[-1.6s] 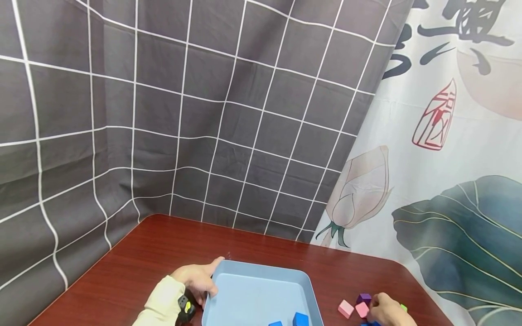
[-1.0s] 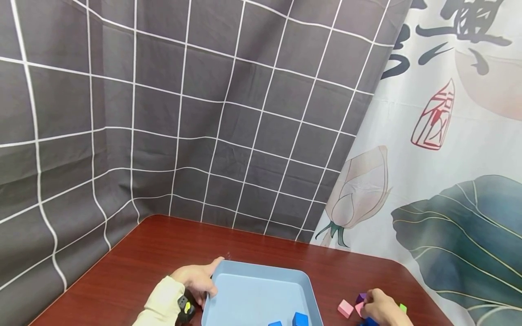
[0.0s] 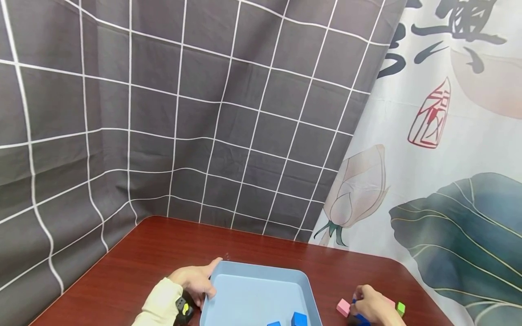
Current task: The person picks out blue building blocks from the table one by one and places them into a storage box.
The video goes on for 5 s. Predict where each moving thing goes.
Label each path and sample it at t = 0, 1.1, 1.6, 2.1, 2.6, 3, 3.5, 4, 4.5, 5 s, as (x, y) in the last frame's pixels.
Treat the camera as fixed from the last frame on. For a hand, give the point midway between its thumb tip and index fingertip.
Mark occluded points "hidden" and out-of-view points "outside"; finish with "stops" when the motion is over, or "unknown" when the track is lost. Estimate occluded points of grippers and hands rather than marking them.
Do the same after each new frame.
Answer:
blue cube block: (360, 317) (352, 314) (342, 310) (338, 308) (333, 306) (330, 304) (326, 302) (321, 301) (317, 303) (310, 307)
right hand: (358, 310) (349, 308) (342, 308) (337, 308) (333, 306) (329, 306) (325, 306) (320, 307) (315, 307) (307, 311)

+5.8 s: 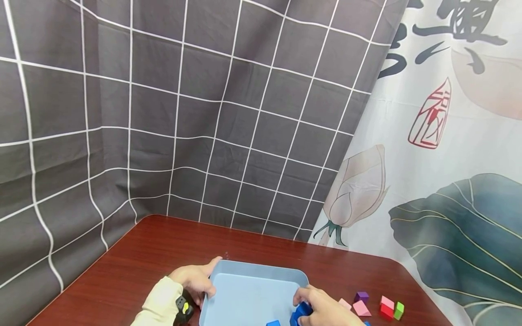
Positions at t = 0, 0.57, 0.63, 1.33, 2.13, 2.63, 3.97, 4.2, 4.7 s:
blue cube block: (303, 311) (298, 313) (298, 314) (295, 320) stops
right hand: (300, 318) (293, 321) (291, 322) outside (289, 324) (300, 313) outside outside outside

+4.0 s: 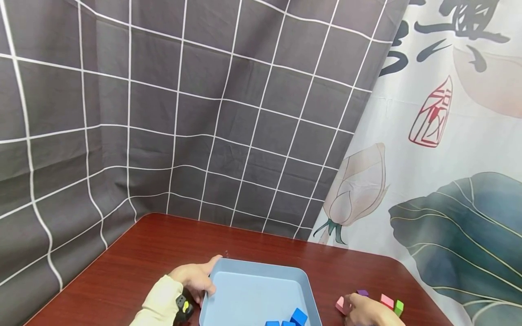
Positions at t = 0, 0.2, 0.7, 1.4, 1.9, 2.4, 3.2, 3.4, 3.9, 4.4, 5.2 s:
blue cube block: hidden hidden hidden hidden hidden hidden (339, 293) (333, 292) (323, 292) (312, 290) (301, 294)
right hand: (368, 324) outside outside outside outside unknown

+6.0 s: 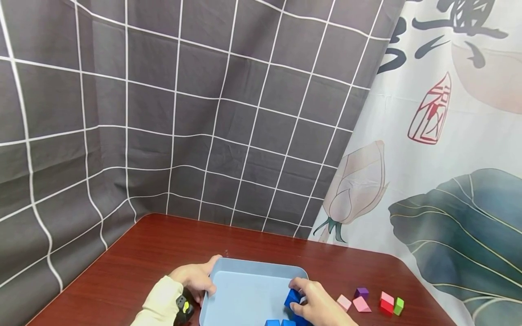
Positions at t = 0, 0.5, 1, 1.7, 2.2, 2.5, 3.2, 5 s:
blue cube block: (293, 300) (288, 308) stops
right hand: (290, 300) (286, 308) (287, 313) (289, 313) (289, 314) (289, 314) (303, 297) unknown

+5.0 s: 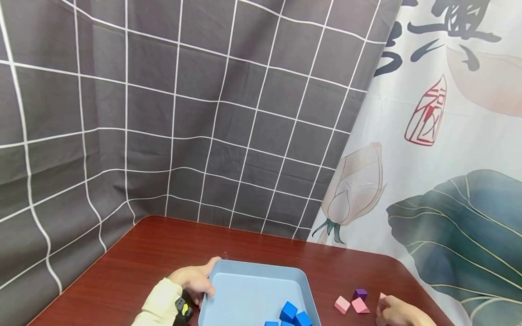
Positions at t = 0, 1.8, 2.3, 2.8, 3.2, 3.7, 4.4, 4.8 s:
blue arch block: hidden hidden hidden (374, 319) (370, 314) (364, 307) (349, 299) (339, 295)

